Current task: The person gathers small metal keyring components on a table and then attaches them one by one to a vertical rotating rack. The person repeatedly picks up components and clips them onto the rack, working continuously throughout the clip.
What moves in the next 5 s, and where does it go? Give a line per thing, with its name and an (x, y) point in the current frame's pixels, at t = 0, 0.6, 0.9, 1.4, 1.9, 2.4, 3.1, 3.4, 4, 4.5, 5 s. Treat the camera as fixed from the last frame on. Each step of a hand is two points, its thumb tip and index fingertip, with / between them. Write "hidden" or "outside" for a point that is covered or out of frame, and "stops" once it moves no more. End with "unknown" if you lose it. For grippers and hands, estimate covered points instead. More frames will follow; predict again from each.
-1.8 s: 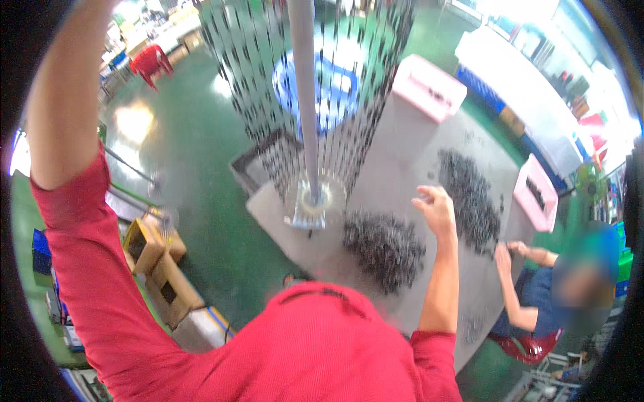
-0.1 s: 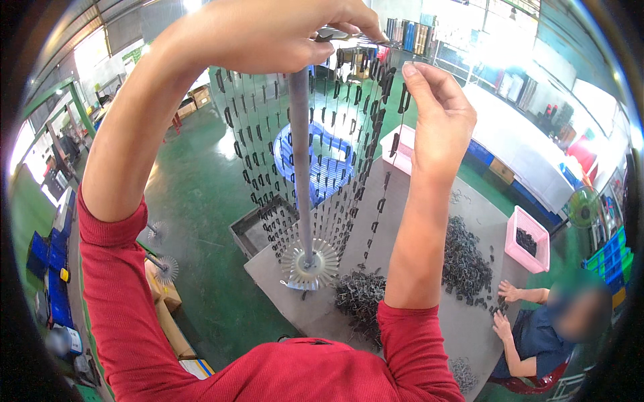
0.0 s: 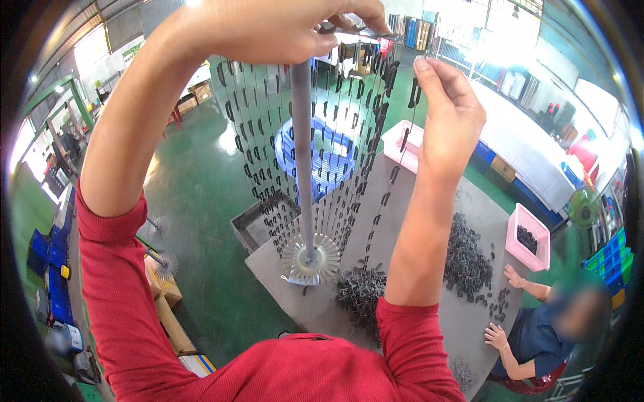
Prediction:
metal rotating rack with spoked wheels: (303, 151) (296, 160) (296, 161) (302, 158) (297, 155) (309, 154) (295, 180) (293, 182) (290, 185) (287, 188) (294, 154)
wire strand of black clips: (394, 173) (405, 204) (407, 235) hidden hidden hidden hidden hidden hidden hidden hidden
wire strand of black clips: hidden hidden hidden (375, 152) (396, 196) hidden hidden hidden hidden hidden hidden
pair of wire strands with black clips: hidden hidden hidden hidden hidden (388, 176) (384, 196) (394, 215) (444, 237) (440, 250) hidden
left hand: (330, 39)/(377, 30) (346, 56)/(388, 25) (327, 40)/(384, 30) (331, 39)/(377, 44) (322, 32)/(389, 32) (346, 48)/(366, 48) (335, 38)/(368, 30) unknown
right hand: (418, 60)/(420, 61) (447, 101)/(449, 98) (433, 169)/(438, 163) (394, 55)/(396, 55) (443, 83)/(428, 85) (397, 51)/(392, 51) (453, 61)/(445, 53) (475, 78)/(464, 78) (538, 117)/(528, 113) (500, 185)/(494, 184) (390, 76)/(394, 67)

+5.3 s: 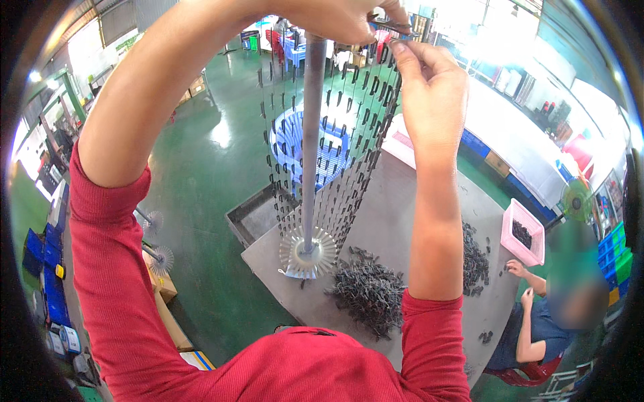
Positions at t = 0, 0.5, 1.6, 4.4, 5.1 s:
metal rotating rack with spoked wheels: (311, 141) (304, 142) (302, 147) hidden (298, 155)
wire strand of black clips: (378, 146) (375, 165) hidden hidden hidden
left hand: (365, 34)/(403, 33) (352, 21)/(400, 27) (362, 28)/(397, 36) unknown
right hand: (399, 48)/(401, 52) (422, 49)/(406, 44) (402, 45)/(394, 45) (393, 234)/(396, 229) (392, 42)/(393, 39)

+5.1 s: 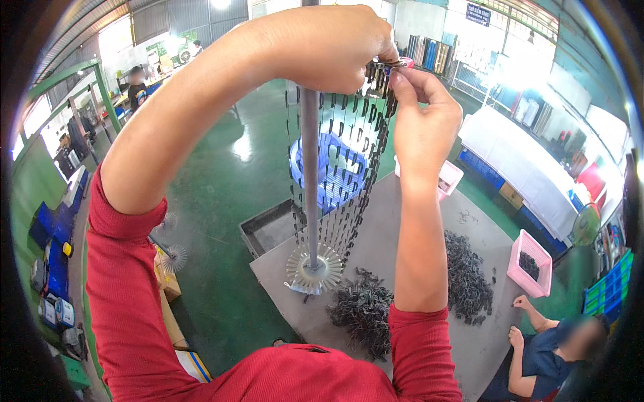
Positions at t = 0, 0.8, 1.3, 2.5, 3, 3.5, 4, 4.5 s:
metal rotating rack with spoked wheels: (310, 166) (308, 169) (313, 161) (314, 152) (308, 158) (315, 164) (302, 160) (316, 152)
wire strand of black clips: (376, 166) (393, 187) hidden hidden hidden hidden hidden hidden
wire strand of black clips: hidden hidden hidden hidden (370, 169) (386, 184) (386, 199) hidden
left hand: (346, 65)/(373, 67) (336, 66)/(385, 64) (366, 70)/(379, 70) (363, 65)/(389, 54) (341, 58)/(373, 66) (360, 67)/(391, 66) (335, 56)/(373, 52) (358, 66)/(381, 49)
right hand: (397, 76)/(399, 73) (421, 85)/(418, 82) (408, 75)/(407, 75) (422, 167)/(424, 156) (396, 68)/(400, 65) (440, 82)/(429, 77) (425, 113)/(415, 107) (398, 73)/(402, 69)

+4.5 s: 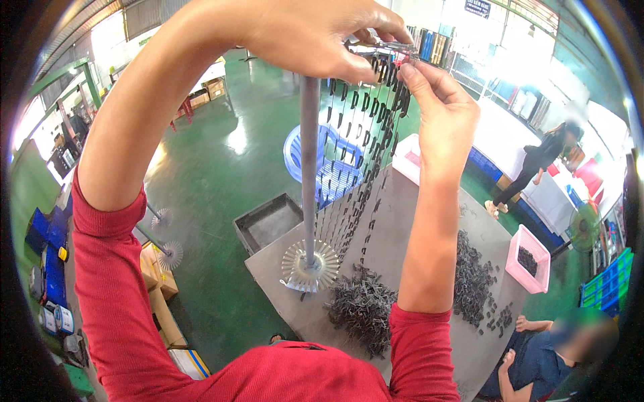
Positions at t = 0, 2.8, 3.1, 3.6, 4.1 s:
metal rotating rack with spoked wheels: (309, 161) (297, 191) (300, 164) (304, 167) (313, 169)
wire strand of black clips: hidden hidden hidden (373, 174) (399, 183)
left hand: (361, 59)/(386, 38) (342, 92)/(388, 41) (351, 62)/(390, 50) (333, 46)/(389, 48) (349, 49)/(413, 46)
right hand: (404, 67)/(407, 62) (397, 287)/(404, 280) (415, 139)/(420, 125) (401, 60)/(404, 59) (421, 74)/(423, 69)

